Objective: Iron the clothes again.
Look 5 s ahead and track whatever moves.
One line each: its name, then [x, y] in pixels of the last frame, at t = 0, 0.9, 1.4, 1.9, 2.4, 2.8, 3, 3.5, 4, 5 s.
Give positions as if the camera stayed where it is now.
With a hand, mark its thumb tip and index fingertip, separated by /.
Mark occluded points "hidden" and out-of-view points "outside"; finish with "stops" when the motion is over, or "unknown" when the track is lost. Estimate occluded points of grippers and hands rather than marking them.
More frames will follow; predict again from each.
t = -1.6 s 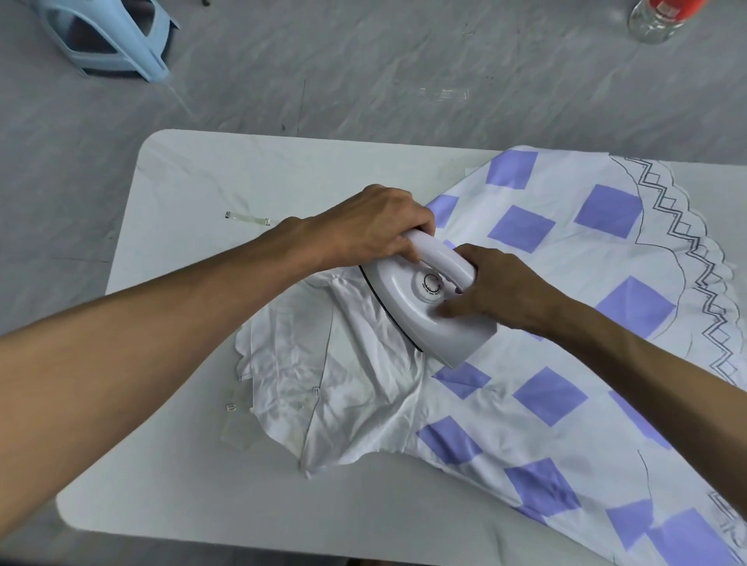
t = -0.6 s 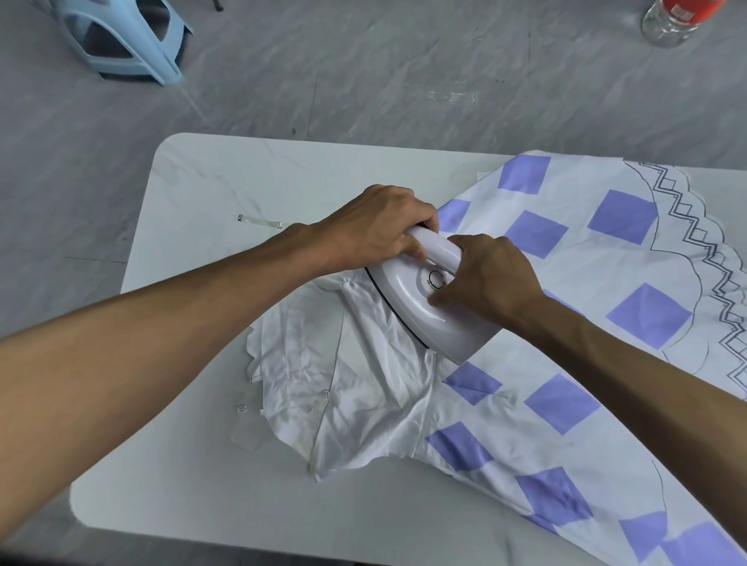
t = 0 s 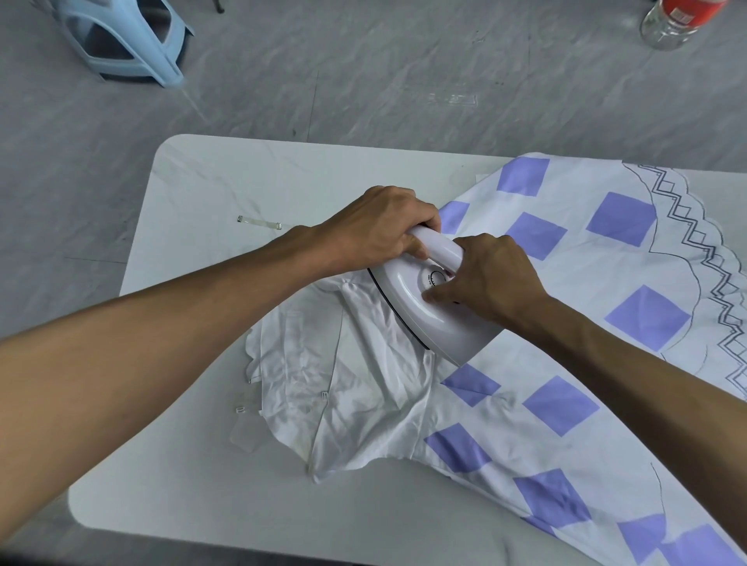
white electric iron with cord: [435, 293] [435, 290] [437, 283] [440, 284] [432, 287] [431, 284] [414, 290] [439, 278] [455, 279] [477, 267]
white dress with purple diamonds: [535, 350] [535, 350] [535, 350] [535, 350] [535, 350] [520, 346] [514, 344] [514, 344] [517, 344] [524, 342]
left hand: [426, 251]/[430, 237] [425, 249]/[427, 236] [426, 245]/[431, 230] [428, 243]/[433, 227] [422, 244]/[429, 229] [283, 248]/[282, 247] [329, 281]/[326, 287] [340, 302]/[335, 315] [321, 232]/[315, 239] [342, 237]/[352, 244]
right hand: [423, 291]/[450, 273] [416, 278]/[455, 275] [428, 287]/[435, 228] [423, 278]/[440, 221] [418, 256]/[450, 251] [428, 244]/[445, 264] [406, 250]/[424, 270] [437, 237]/[452, 258] [449, 236]/[463, 256] [476, 227]/[484, 244]

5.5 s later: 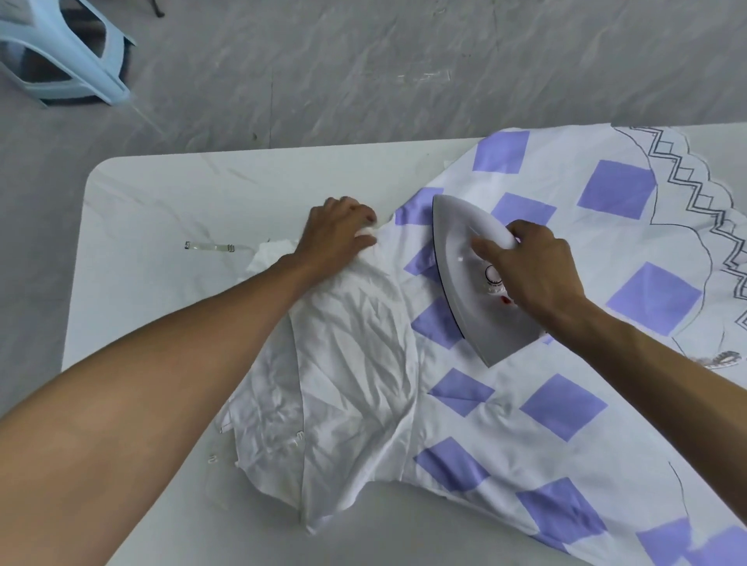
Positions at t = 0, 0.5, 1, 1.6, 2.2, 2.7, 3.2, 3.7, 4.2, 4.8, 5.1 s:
white electric iron with cord: [484, 280] [387, 297] [324, 298] [316, 295] [312, 298] [316, 294] [316, 299] [325, 295] [325, 289] [387, 308] [342, 289]
white dress with purple diamonds: [525, 338] [492, 315] stops
left hand: [364, 237]/[359, 221] [290, 299]/[265, 258] [287, 295]/[254, 257] [284, 300]/[261, 254] [274, 280]/[266, 251] [249, 254]/[249, 243] [272, 268]/[262, 227] [283, 273]/[266, 223] [274, 267]/[261, 226] [283, 273]/[265, 228] [288, 286]/[268, 241]
right hand: [477, 236]/[491, 249] [377, 265]/[402, 275] [305, 271]/[323, 257] [304, 273]/[317, 257] [300, 275]/[310, 252] [303, 275]/[314, 258] [301, 280]/[307, 252] [318, 279]/[323, 248] [315, 272]/[318, 239] [379, 285]/[383, 253] [332, 275]/[329, 240]

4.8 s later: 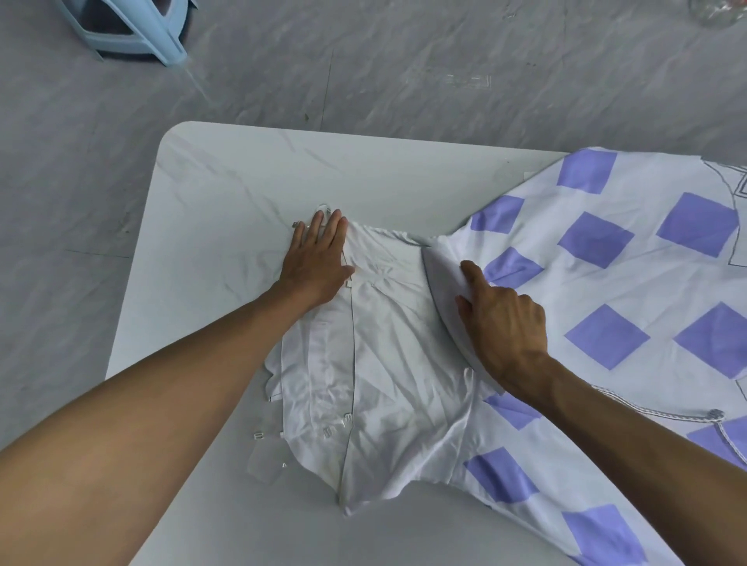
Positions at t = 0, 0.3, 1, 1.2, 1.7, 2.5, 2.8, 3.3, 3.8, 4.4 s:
white electric iron with cord: [467, 313] [425, 287] [453, 283] [446, 290] [425, 368] [419, 388] [420, 357] [437, 430] [483, 448] [376, 496]
left hand: [352, 262]/[339, 214] [357, 275]/[343, 227] [357, 283]/[341, 230] [356, 282]/[341, 231] [309, 318]/[355, 284] [323, 307]/[361, 280] [319, 308]/[361, 281] [329, 332]/[361, 303] [357, 406]/[368, 348] [322, 347]/[360, 339]
right hand: [464, 289]/[468, 257] [419, 272]/[418, 236] [448, 272]/[446, 236] [451, 277]/[448, 244] [418, 363]/[422, 330] [413, 386]/[416, 348] [414, 362]/[415, 331] [434, 426]/[440, 395] [481, 423]/[497, 404] [385, 469]/[408, 449]

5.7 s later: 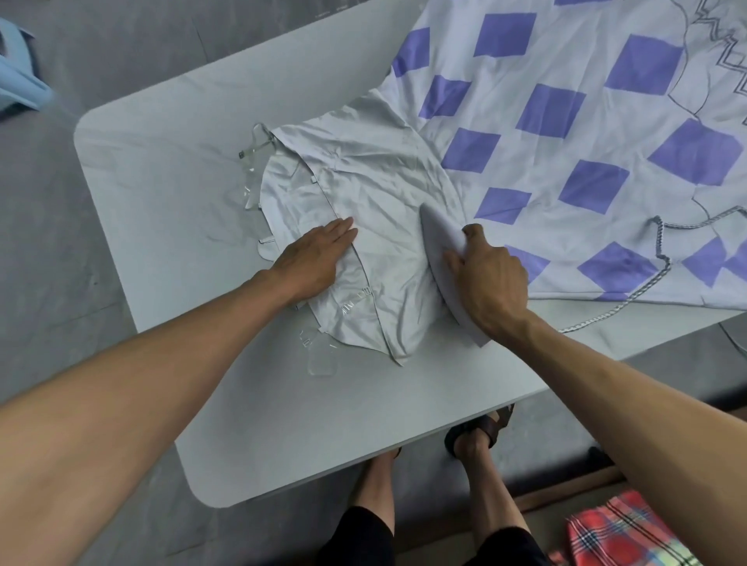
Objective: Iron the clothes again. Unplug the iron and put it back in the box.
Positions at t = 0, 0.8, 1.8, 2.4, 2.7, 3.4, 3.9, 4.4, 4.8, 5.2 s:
white electric iron with cord: [456, 272] [458, 275] [447, 274] [386, 328] [453, 270] [384, 325] [601, 209] outside hidden hidden
left hand: [323, 256]/[351, 221] [327, 266]/[354, 231] [314, 264]/[336, 219] [309, 263]/[320, 217] [317, 269]/[344, 223] [298, 249]/[307, 217] [414, 119]/[430, 81] outside unknown
right hand: [452, 247]/[467, 233] [454, 253]/[473, 239] [441, 249]/[459, 237] [380, 302]/[394, 287] [449, 246]/[467, 232] [376, 298]/[392, 280] [602, 185]/[624, 186] outside unknown

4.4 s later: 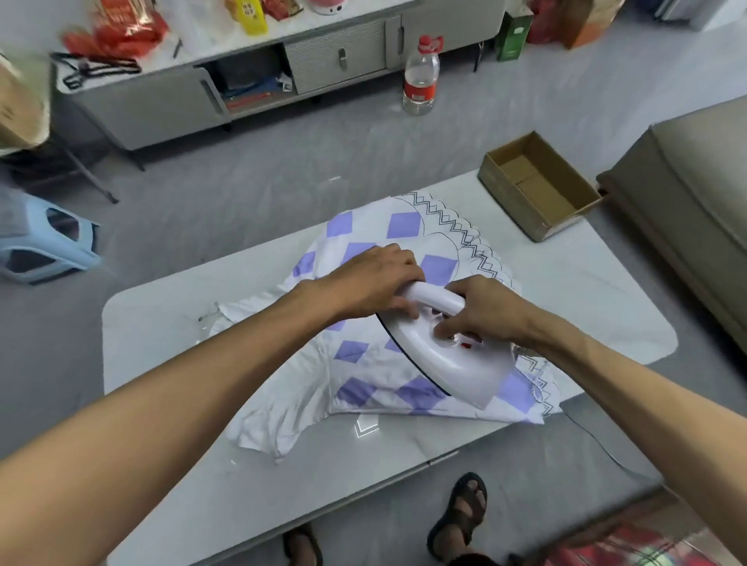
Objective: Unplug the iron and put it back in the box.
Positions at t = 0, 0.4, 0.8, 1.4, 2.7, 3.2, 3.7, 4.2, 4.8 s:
white electric iron with cord: [448, 343] [549, 289] [551, 231] [590, 205] [560, 192] [538, 227] [521, 234] [545, 231] [542, 234]
white power strip: [574, 338] [574, 338] [574, 338] [574, 338] [574, 338] [574, 338] [566, 325] [582, 326] [583, 329]
left hand: [419, 300]/[419, 287] [506, 247]/[497, 245] [514, 197]/[502, 193] [555, 173]/[541, 174] [566, 171]/[545, 189] [533, 223]/[537, 227] [517, 225]/[512, 229] [539, 224]/[534, 228] [536, 227]/[532, 230]
right hand: [440, 335]/[445, 322] [525, 285]/[544, 264] [540, 233]/[542, 203] [582, 209]/[581, 181] [566, 198]/[569, 196] [593, 304]/[589, 287] [583, 323]/[570, 301] [602, 319]/[600, 307] [606, 324]/[611, 312]

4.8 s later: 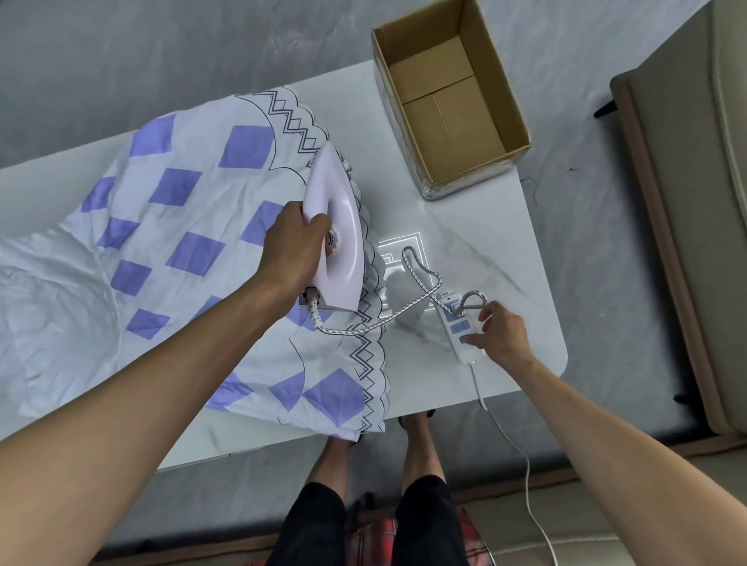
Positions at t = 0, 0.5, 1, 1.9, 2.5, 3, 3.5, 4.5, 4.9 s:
white electric iron with cord: [334, 230] [338, 227] [313, 233] [306, 253] [251, 193] [315, 154] [444, 37] [428, 117] [429, 116]
white power strip: [461, 329] [452, 334] [456, 343] [454, 344] [446, 338] stops
left hand: [318, 217]/[321, 218] [325, 226]/[322, 214] [298, 227]/[296, 216] [287, 246]/[289, 237] [202, 97]/[254, 147] [292, 111]/[307, 117] [451, 23]/outside [396, 124]/[397, 128] [400, 123]/[396, 127]
right hand: [467, 343]/[481, 327] [445, 309]/[447, 312] [427, 321]/[432, 325] [404, 300]/[413, 330] [342, 28]/[320, 118] [321, 59]/[367, 28] [435, 35]/outside [432, 78]/[456, 82] [451, 87]/[468, 70]

